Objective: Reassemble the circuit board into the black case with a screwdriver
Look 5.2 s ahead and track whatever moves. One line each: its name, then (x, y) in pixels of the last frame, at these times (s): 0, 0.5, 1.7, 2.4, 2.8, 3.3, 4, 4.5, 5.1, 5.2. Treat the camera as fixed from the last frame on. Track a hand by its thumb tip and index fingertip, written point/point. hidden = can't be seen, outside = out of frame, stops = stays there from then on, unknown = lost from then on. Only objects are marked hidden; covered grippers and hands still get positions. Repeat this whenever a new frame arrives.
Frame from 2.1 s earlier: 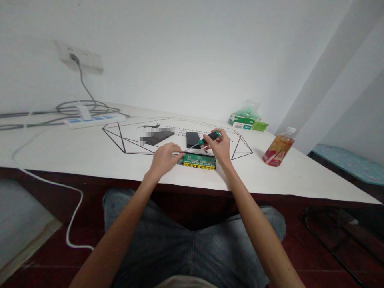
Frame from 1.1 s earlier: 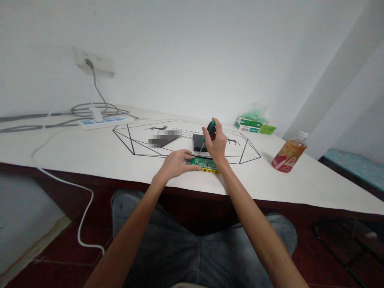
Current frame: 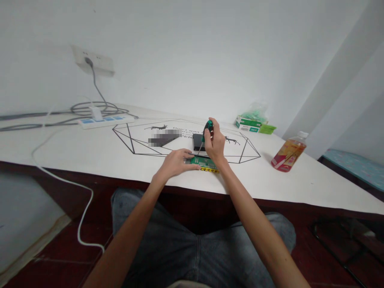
right hand: (207, 130)/(208, 118) (198, 127)/(203, 116) (198, 129)/(203, 117) (201, 126)/(202, 117) (204, 127)/(205, 115) (201, 129)/(208, 115) (200, 131)/(205, 115) (201, 131)/(207, 116) (201, 131)/(208, 115) (204, 130)/(209, 115)

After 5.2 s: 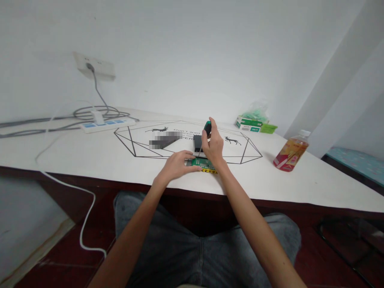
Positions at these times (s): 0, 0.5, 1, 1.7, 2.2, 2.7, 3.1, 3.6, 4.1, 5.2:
green and black screwdriver: (206, 134) (206, 135) (207, 135) (207, 135) (206, 135) (206, 135) (205, 135) (206, 135) (240, 141) (233, 154)
green circuit board with yellow ports on black base: (203, 165) (202, 164) (202, 164) (203, 164) (202, 164) (202, 165) (202, 165) (202, 165) (206, 165) (211, 144)
left hand: (202, 169)/(197, 161) (202, 168)/(197, 161) (201, 169)/(196, 161) (202, 168)/(197, 161) (202, 169)/(197, 161) (202, 168)/(197, 161) (202, 168)/(197, 161) (202, 168)/(197, 161) (204, 174)/(202, 156) (215, 148)/(210, 141)
right hand: (204, 131)/(209, 116) (203, 131)/(207, 120) (206, 131)/(208, 117) (205, 131)/(212, 116) (204, 132)/(210, 116) (202, 134)/(208, 118) (201, 134)/(209, 118) (202, 134)/(207, 119) (237, 138)/(243, 134) (229, 155)/(233, 152)

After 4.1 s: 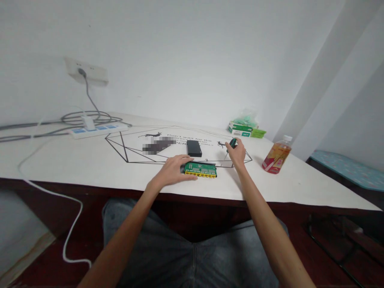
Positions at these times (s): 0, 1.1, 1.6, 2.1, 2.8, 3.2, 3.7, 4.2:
green and black screwdriver: (232, 146) (225, 159) (225, 159) (225, 159) (225, 158) (225, 158) hidden hidden
green circuit board with yellow ports on black base: (199, 170) (203, 149) (198, 168) (194, 168) (195, 168) (195, 168) (204, 152) (222, 138)
left hand: (197, 179)/(195, 161) (207, 153)/(203, 147) (203, 178)/(199, 157) (188, 175)/(187, 162) (187, 175)/(186, 164) (187, 175)/(185, 164) (193, 155)/(192, 153) (205, 131)/(210, 146)
right hand: (228, 143)/(234, 139) (221, 159)/(226, 157) (222, 160)/(226, 158) (222, 159)/(226, 158) (222, 160)/(225, 158) (221, 159)/(225, 158) (227, 138)/(217, 152) (224, 136)/(225, 148)

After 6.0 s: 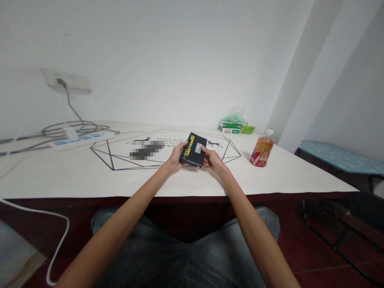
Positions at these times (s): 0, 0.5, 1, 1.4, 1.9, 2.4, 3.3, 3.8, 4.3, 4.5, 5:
left hand: (187, 142)/(195, 147) (189, 144)/(195, 148) (195, 151)/(196, 147) (194, 150)/(196, 147) (193, 151)/(196, 152) (194, 151)/(198, 151) (189, 141)/(201, 153) (189, 142)/(201, 152) (190, 143)/(201, 152) (194, 147)/(196, 147) (193, 147)/(196, 148)

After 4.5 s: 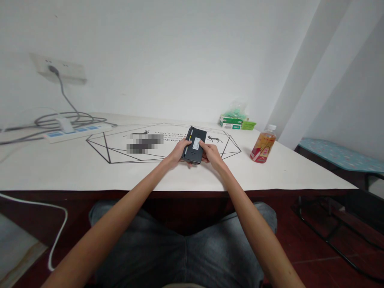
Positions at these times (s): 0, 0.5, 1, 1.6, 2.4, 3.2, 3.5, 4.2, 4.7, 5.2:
black case cover: (191, 155) (191, 155) (191, 155) (191, 156) (191, 155) (190, 156) (191, 144) (196, 142) (197, 143) (189, 144)
left hand: (193, 142)/(195, 142) (193, 142)/(195, 142) (193, 144)/(195, 143) (192, 143)/(199, 146) (199, 147)/(196, 142) (198, 151)/(199, 145) (199, 151)/(196, 144) (196, 155)/(196, 141) (196, 156)/(201, 140) (195, 154)/(199, 154)
right hand: (198, 138)/(204, 151) (199, 138)/(203, 151) (198, 139)/(202, 151) (198, 139)/(204, 155) (197, 142)/(201, 157) (198, 147)/(202, 154) (200, 139)/(201, 145) (194, 144)/(202, 140) (192, 147)/(204, 139) (203, 138)/(207, 143)

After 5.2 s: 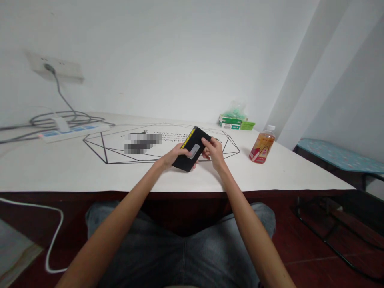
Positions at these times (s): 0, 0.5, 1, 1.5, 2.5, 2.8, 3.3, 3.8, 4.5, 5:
green and black screwdriver: hidden hidden (213, 153) (212, 155) (209, 141) (209, 140) (207, 139) stops
green circuit board with yellow ports on black base: (191, 149) (193, 148) (172, 151) (174, 156) stops
black case cover: (188, 144) (191, 148) (175, 155) (177, 159) (174, 160) stops
left hand: (193, 155)/(198, 154) (198, 159)/(195, 141) (171, 158)/(179, 144) (176, 163)/(183, 151) (189, 164)/(185, 153) (189, 164)/(185, 153) (189, 153)/(189, 151) (189, 151)/(188, 154) stops
right hand: (202, 138)/(205, 144) (199, 140)/(204, 145) (209, 152)/(218, 155) (208, 151)/(212, 153) (213, 137)/(217, 135) (212, 137)/(216, 135) (212, 132)/(217, 135) stops

